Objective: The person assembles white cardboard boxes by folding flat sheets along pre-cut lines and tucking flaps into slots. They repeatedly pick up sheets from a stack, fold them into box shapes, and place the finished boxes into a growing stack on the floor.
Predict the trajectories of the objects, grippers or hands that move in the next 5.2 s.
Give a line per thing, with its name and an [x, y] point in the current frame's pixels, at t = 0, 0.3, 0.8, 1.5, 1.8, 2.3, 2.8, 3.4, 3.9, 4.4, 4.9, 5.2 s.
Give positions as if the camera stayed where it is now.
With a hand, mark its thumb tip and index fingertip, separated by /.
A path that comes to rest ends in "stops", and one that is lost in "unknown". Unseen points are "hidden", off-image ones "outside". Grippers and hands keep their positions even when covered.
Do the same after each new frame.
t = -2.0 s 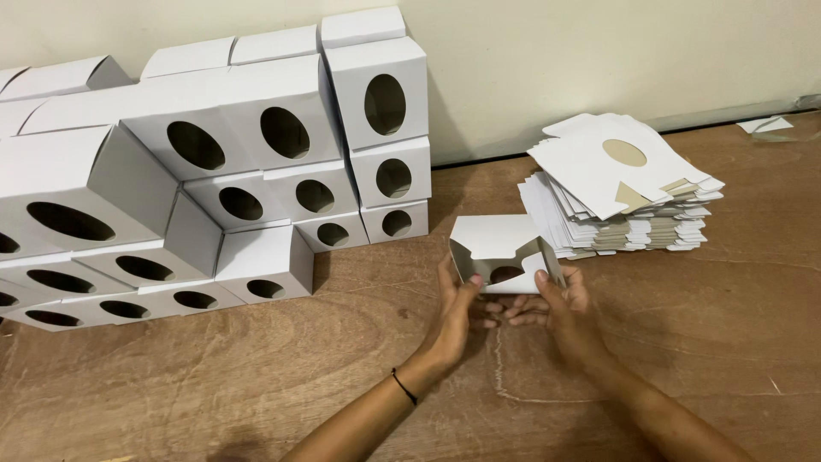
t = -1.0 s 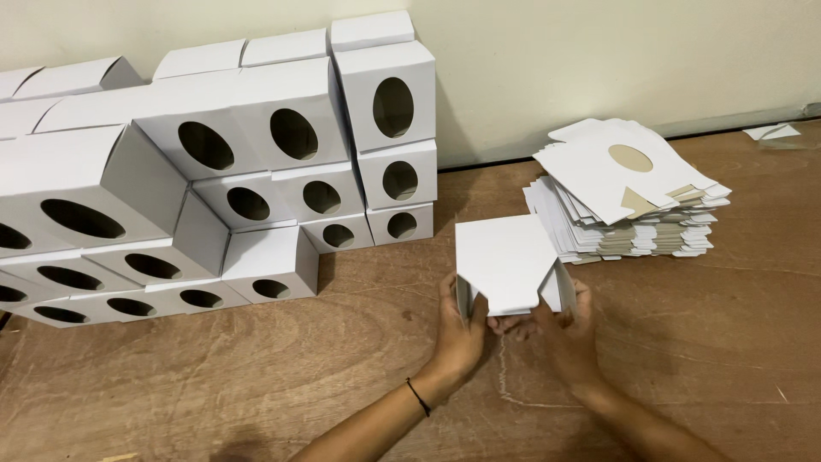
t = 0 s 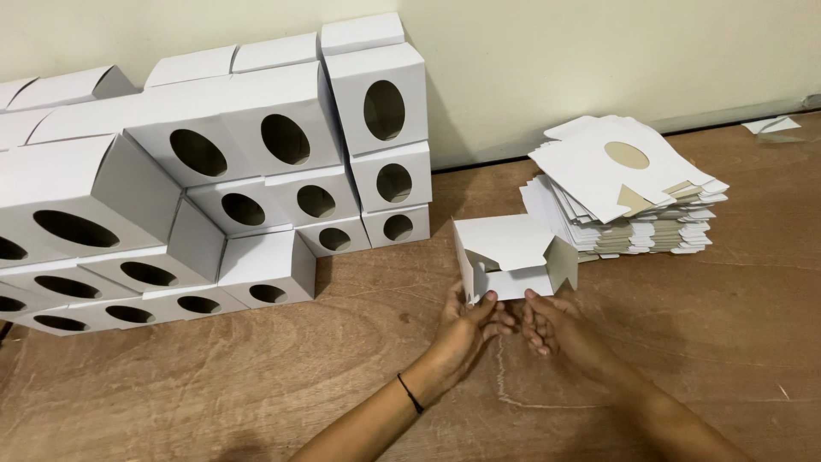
white cardboard box with oval window: [511, 259] [493, 260] [516, 282] [524, 296] [529, 308] [523, 320] [509, 294] [533, 271] [538, 285] [517, 304] [527, 280] [523, 286]
left hand: [495, 305]/[479, 283] [484, 302]/[461, 290] [502, 308]/[470, 267] [505, 311]/[480, 267] [513, 319]/[486, 270] [509, 316]/[484, 275] [497, 301]/[464, 262] [514, 338]/[503, 285] [514, 324]/[507, 286] [495, 300]/[478, 266] [500, 301]/[481, 277] [507, 306]/[489, 266]
right hand: [530, 301]/[529, 341] [532, 312]/[543, 347] [570, 306]/[570, 271] [583, 336]/[605, 310] [583, 365]/[572, 337] [573, 383]/[575, 358] [553, 328]/[534, 291] [577, 290]/[581, 265] [571, 313]/[609, 278] [545, 318]/[548, 296] [568, 287]/[577, 245] [577, 285]/[570, 246]

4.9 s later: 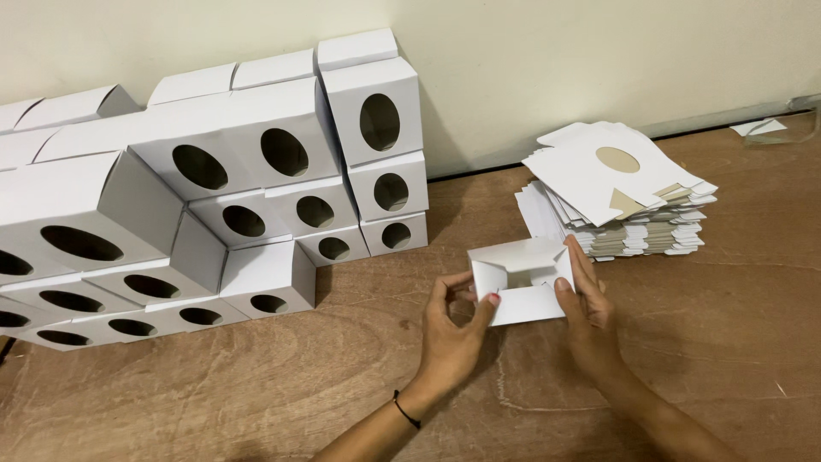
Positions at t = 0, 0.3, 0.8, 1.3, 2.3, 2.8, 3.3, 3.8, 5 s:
white cardboard box with oval window: [522, 282] [518, 288] [518, 301] [511, 298] [523, 292] [544, 298] [533, 297] [521, 311] [529, 304]
left hand: [496, 304]/[478, 281] [503, 308]/[485, 269] [495, 334]/[502, 278] [499, 322]/[484, 273] [486, 312]/[479, 333] [505, 330]/[492, 339] [493, 321]/[490, 266] [507, 322]/[523, 282] [517, 335]/[471, 266]
right hand: [562, 289]/[570, 247] [571, 286]/[564, 249] [566, 295]/[556, 261] [557, 302]/[546, 264] [515, 353]/[515, 335] [511, 358]/[513, 355] [521, 363]/[593, 280] [513, 379]/[545, 312] [514, 357]/[569, 299]

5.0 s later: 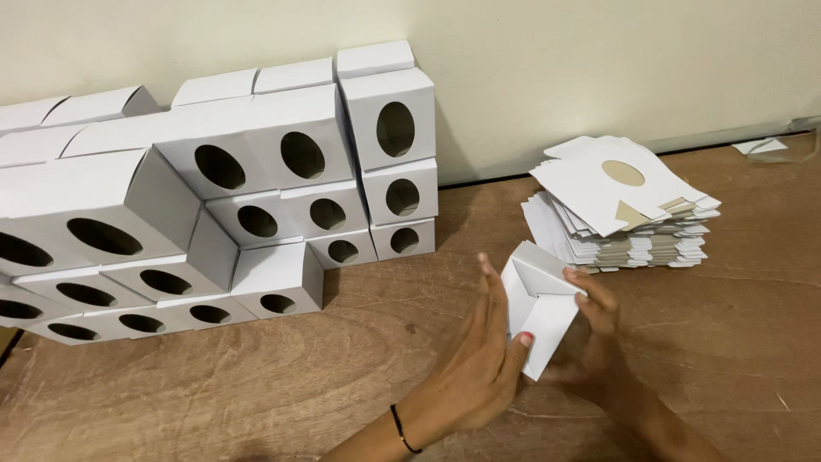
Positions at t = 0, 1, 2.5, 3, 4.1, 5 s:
white cardboard box with oval window: [539, 308] [538, 291] [539, 313] [553, 318] [534, 301] [529, 300]
left hand: [528, 337]/[483, 270] [505, 329]/[505, 283] [531, 336]/[507, 275] [521, 336]/[514, 289] [536, 365]/[499, 271] [524, 377]/[493, 279]
right hand: [521, 361]/[579, 304] [537, 334]/[568, 299] [568, 319]/[542, 323] [584, 303]/[545, 307] [547, 326]/[566, 269] [537, 353]/[565, 255]

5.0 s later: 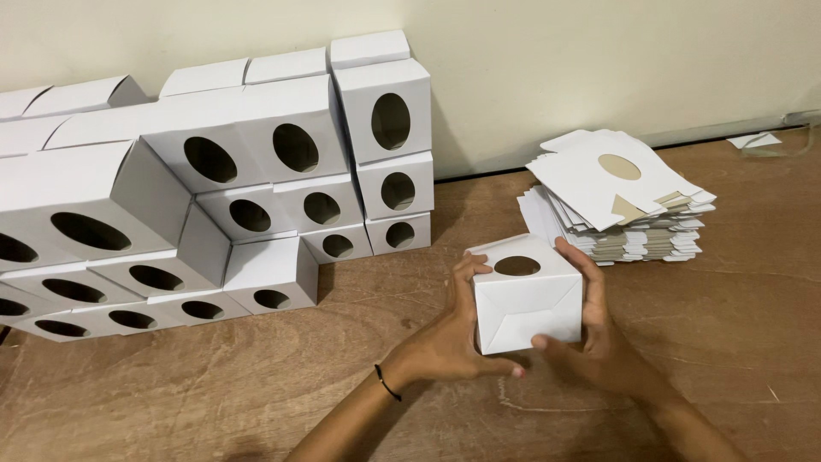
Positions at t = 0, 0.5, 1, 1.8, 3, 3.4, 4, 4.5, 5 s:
white cardboard box with oval window: [526, 296] [526, 303] [520, 301] [528, 316] [503, 300] [509, 309] [508, 310] [504, 298] [492, 292]
left hand: [521, 373]/[490, 276] [525, 344]/[511, 297] [533, 342]/[531, 335] [500, 311]/[526, 317] [482, 332]/[458, 299] [494, 386]/[455, 309] [495, 373]/[486, 344] [485, 343]/[485, 329] [483, 346]/[475, 325]
right hand: [534, 350]/[562, 251] [550, 343]/[545, 329] [544, 339]/[545, 333] [576, 327]/[570, 323] [551, 236]/[510, 236] [543, 319]/[563, 264] [530, 357]/[532, 340] [507, 346]/[501, 330] [503, 340]/[509, 335]

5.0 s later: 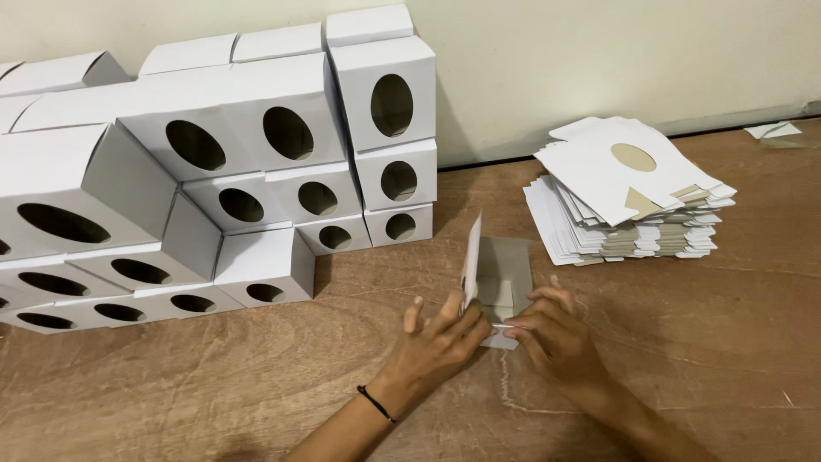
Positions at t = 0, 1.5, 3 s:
white cardboard box with oval window: [496, 290] [473, 292] [488, 298]
left hand: [487, 346]/[479, 324] [462, 336]/[459, 280] [508, 358]/[500, 345]
right hand: [508, 340]/[514, 335] [516, 348]/[538, 291] [525, 334]/[546, 320]

